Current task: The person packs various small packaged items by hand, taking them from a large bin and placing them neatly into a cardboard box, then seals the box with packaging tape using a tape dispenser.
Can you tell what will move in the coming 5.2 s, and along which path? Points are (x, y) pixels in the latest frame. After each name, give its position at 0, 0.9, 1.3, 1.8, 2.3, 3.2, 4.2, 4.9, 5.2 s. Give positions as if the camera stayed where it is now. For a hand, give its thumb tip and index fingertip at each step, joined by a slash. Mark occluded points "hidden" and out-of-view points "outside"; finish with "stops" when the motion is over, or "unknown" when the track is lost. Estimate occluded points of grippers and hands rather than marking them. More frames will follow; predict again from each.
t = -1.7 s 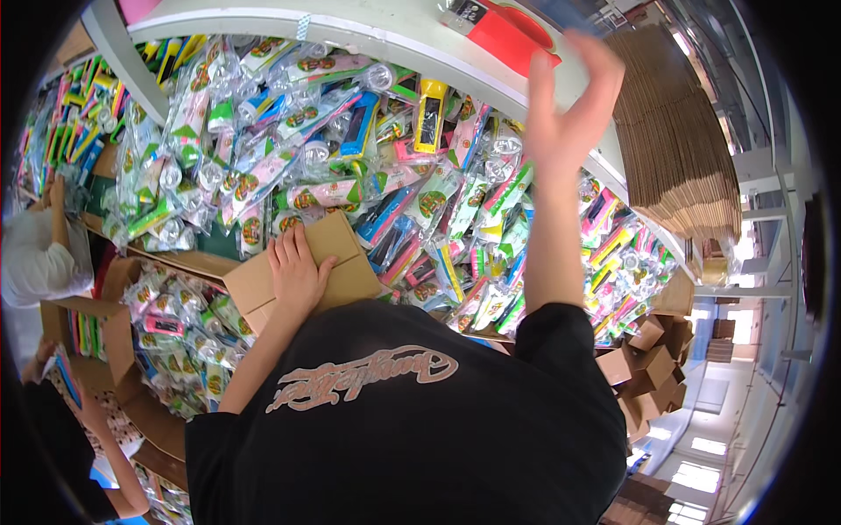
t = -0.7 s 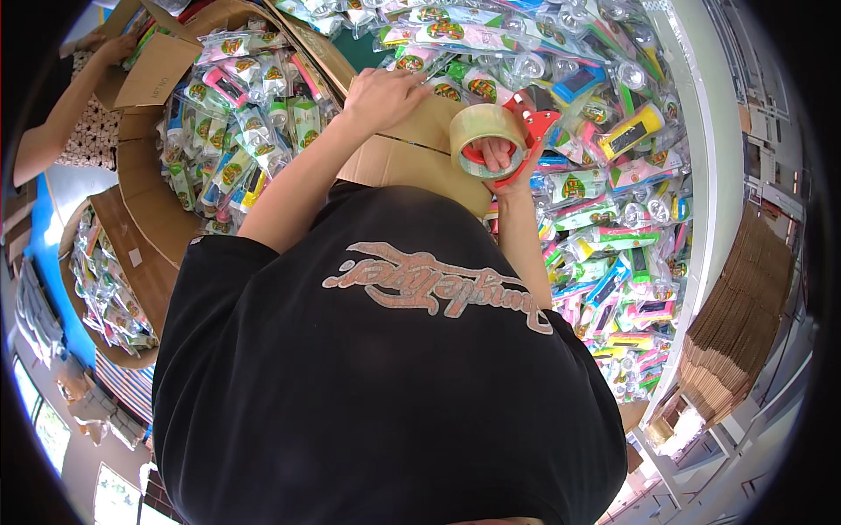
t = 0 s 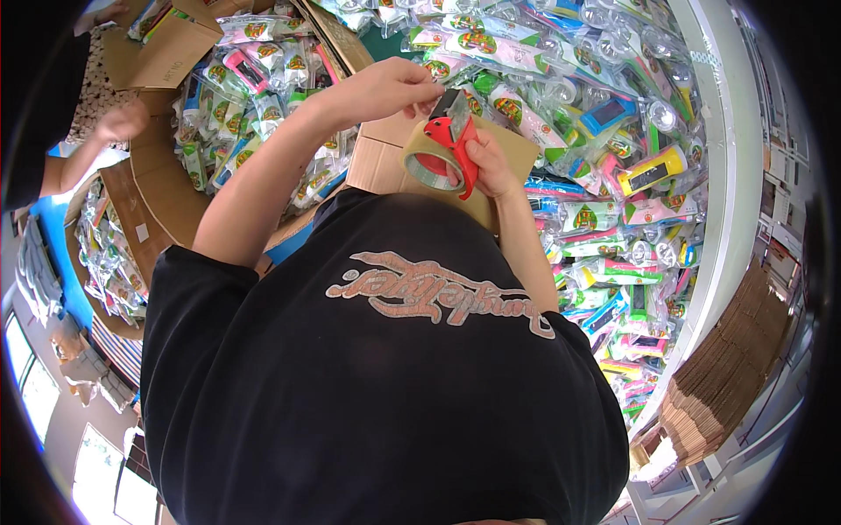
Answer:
red tape dispenser with clear tape roll: (444, 147) (421, 141) (418, 136) (415, 143) (456, 158) (477, 166) (467, 169) (563, 209) (564, 220)
left hand: (450, 88)/(429, 110) (413, 88)/(394, 87) (414, 86)/(400, 83) (389, 71)/(356, 71) (294, 83)/(285, 95) (350, 117)/(353, 130) (438, 103)/(437, 85) (488, 117)/(469, 101) (528, 146)/(524, 129)
right hand: (473, 143)/(444, 144) (416, 160)/(442, 109) (406, 161)/(434, 110) (405, 175)/(437, 113) (447, 177)/(463, 128) (458, 158)/(503, 166) (457, 178)/(495, 183) (560, 226)/(580, 222) (555, 230)/(573, 231)

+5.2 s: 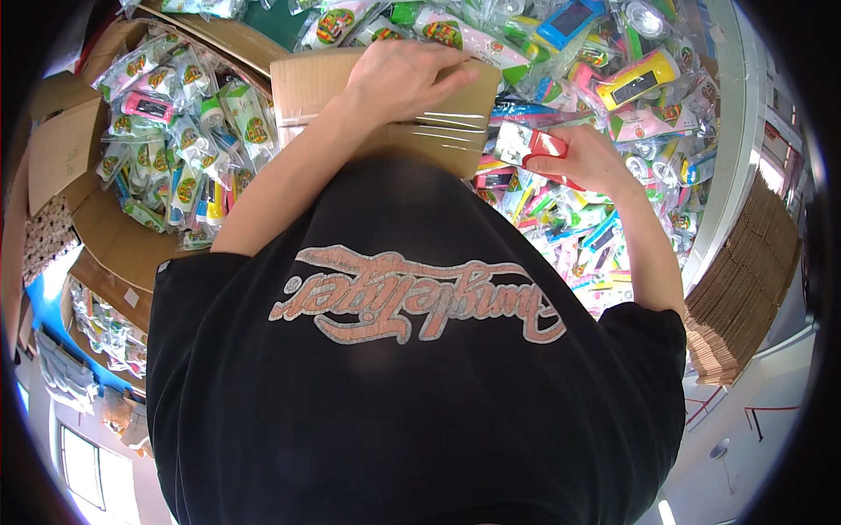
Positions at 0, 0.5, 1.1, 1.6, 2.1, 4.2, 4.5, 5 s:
red tape dispenser with clear tape roll: (539, 152) (527, 144) (558, 148) (537, 150) (530, 155) (750, 170) (757, 198) (757, 198)
flashlight in a white and green plastic packet: hidden hidden hidden hidden hidden (485, 120) (500, 106) (518, 72)
left hand: (474, 78)/(464, 55) (446, 122)/(460, 55) (462, 121)/(463, 58) (505, 112)/(483, 72) (500, 90)/(486, 80) (432, 132)/(459, 68) (391, 136)/(407, 47) (379, 141)/(386, 42)
right hand: (531, 167)/(552, 158) (525, 160)/(536, 151) (552, 147)/(566, 147) (529, 144)/(560, 150) (533, 160)/(547, 158) (743, 179)/(758, 189) (510, 159)/(531, 149) (476, 112)/(493, 101)

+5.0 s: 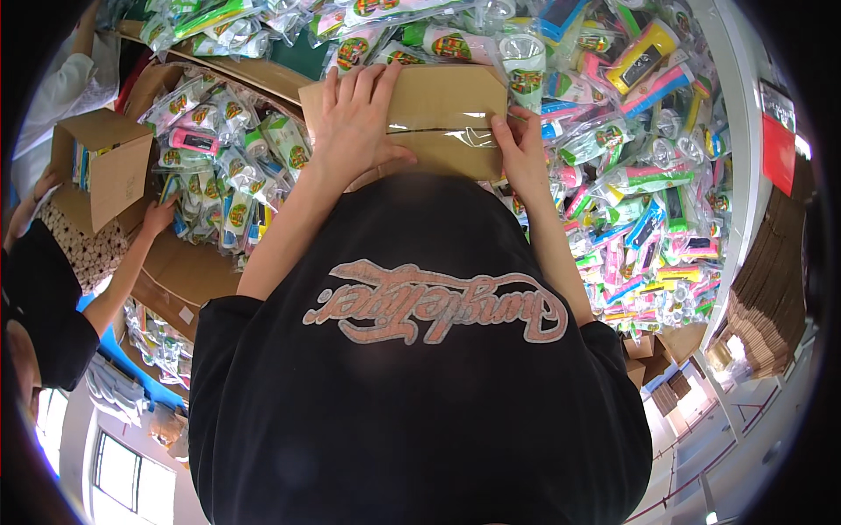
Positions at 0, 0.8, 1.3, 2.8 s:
left hand: (411, 155)/(400, 63) (343, 123)/(327, 84) (290, 113)/(306, 86) (382, 178)/(349, 111)
right hand: (497, 117)/(514, 105) (381, 131)/(383, 72) (275, 193)/(251, 132) (401, 154)/(441, 87)

